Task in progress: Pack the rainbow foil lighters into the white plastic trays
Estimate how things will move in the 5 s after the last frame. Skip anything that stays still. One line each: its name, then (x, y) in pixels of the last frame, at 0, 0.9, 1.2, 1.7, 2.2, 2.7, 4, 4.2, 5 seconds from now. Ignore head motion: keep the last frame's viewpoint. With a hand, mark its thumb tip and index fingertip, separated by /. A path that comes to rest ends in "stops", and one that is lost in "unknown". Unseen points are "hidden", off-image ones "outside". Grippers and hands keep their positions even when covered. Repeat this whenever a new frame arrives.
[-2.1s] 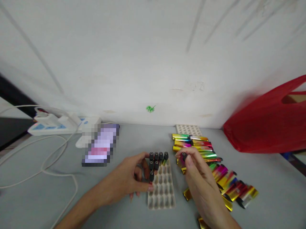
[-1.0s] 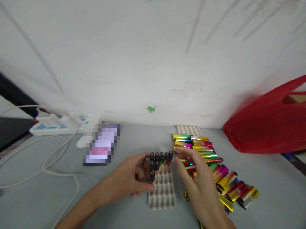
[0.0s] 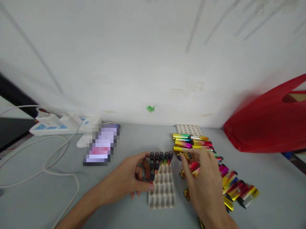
blue and gold foil lighter: (187, 156) (187, 166) (185, 169) (184, 170) (184, 170) (182, 168) (162, 166) stops
right hand: (183, 156)/(185, 153) (186, 159)/(185, 176) (182, 157)/(187, 183) (181, 159)/(187, 183) (180, 160)/(188, 183) (184, 156)/(176, 174) (170, 174)/(165, 163) (179, 165)/(175, 157) (184, 158)/(181, 152)

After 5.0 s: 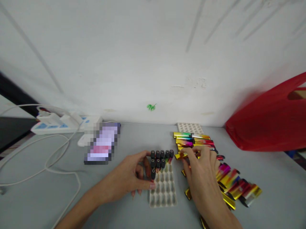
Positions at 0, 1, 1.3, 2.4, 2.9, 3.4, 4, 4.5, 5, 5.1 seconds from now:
silver and gold foil lighter: (185, 155) (197, 155) (194, 156) (188, 161) (187, 164) (186, 163) (169, 167) stops
right hand: (185, 157)/(182, 151) (193, 150)/(188, 157) (187, 154)/(184, 162) (187, 152)/(192, 177) (184, 156)/(192, 179) (189, 153)/(179, 164) (171, 172)/(166, 163) (172, 169)/(168, 166) stops

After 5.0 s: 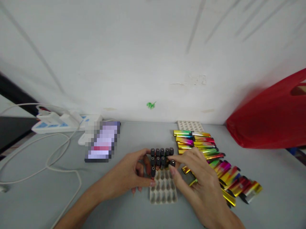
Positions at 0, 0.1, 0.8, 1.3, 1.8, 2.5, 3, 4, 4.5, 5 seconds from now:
magenta and gold foil lighter: hidden hidden hidden (187, 152) (187, 154) (192, 147) (189, 154) (193, 163) stops
right hand: (172, 168)/(168, 163) (171, 168)/(168, 163) (173, 167)/(168, 156) (187, 156)/(183, 147) (186, 159)/(181, 152) (194, 146)/(199, 145) (189, 152)/(182, 146) (187, 150)/(197, 177) stops

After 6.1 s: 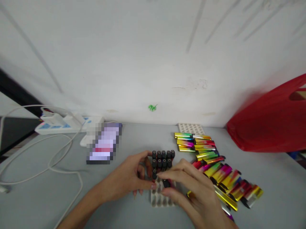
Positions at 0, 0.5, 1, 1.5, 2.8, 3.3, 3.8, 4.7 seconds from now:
magenta and gold foil lighter: (165, 183) (162, 185) (165, 178) (164, 179) (165, 174) stops
silver and gold foil lighter: (204, 147) (204, 147) (204, 147) (204, 147) hidden (197, 148) (192, 160) (197, 163)
right hand: (164, 192)/(158, 178) (162, 193)/(161, 183) (166, 188)/(164, 176) (167, 187)/(163, 178) (194, 156)/(199, 144) (192, 155)/(188, 146) (185, 160)/(184, 157) (198, 153)/(201, 180)

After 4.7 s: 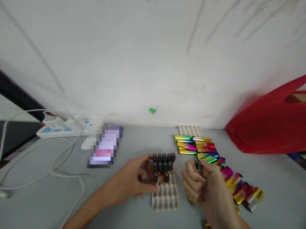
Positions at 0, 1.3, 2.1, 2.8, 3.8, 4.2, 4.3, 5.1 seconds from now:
silver and gold foil lighter: (197, 165) (196, 163) (167, 185) (163, 184) (161, 177) stops
red and gold foil lighter: (191, 172) (191, 172) (191, 172) (191, 172) (191, 172) (188, 171) (187, 169) (186, 158)
right hand: (198, 155)/(201, 183) (194, 155)/(197, 177) (170, 192)/(163, 181) (164, 190)/(161, 180) (189, 171)/(185, 160) (191, 177)/(185, 172) (190, 175)/(184, 170) (184, 161)/(177, 156)

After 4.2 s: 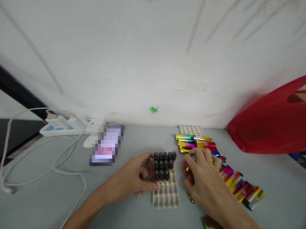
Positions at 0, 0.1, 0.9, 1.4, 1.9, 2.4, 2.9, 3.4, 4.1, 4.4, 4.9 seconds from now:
red and gold foil lighter: (189, 169) (188, 168) (187, 157) (198, 155) (203, 155) (203, 159) (199, 164) (197, 164) (192, 164) (188, 170) (177, 187)
left hand: (164, 190)/(159, 164) (163, 190)/(159, 164) (164, 189)/(159, 164) (164, 189)/(159, 165) (164, 190)/(160, 164) (165, 190)/(160, 165) (164, 189)/(159, 165) (162, 189)/(159, 166) (162, 194)/(159, 168) (161, 203)/(159, 162) (162, 204)/(158, 169)
right hand: (192, 176)/(186, 171) (191, 173)/(185, 169) (185, 160)/(177, 155) (191, 156)/(192, 152) (206, 147)/(192, 156) (206, 146)/(200, 167) (195, 156)/(203, 179) (196, 155)/(201, 178) (196, 151)/(187, 164) (185, 166)/(181, 161) (185, 184)/(178, 178)

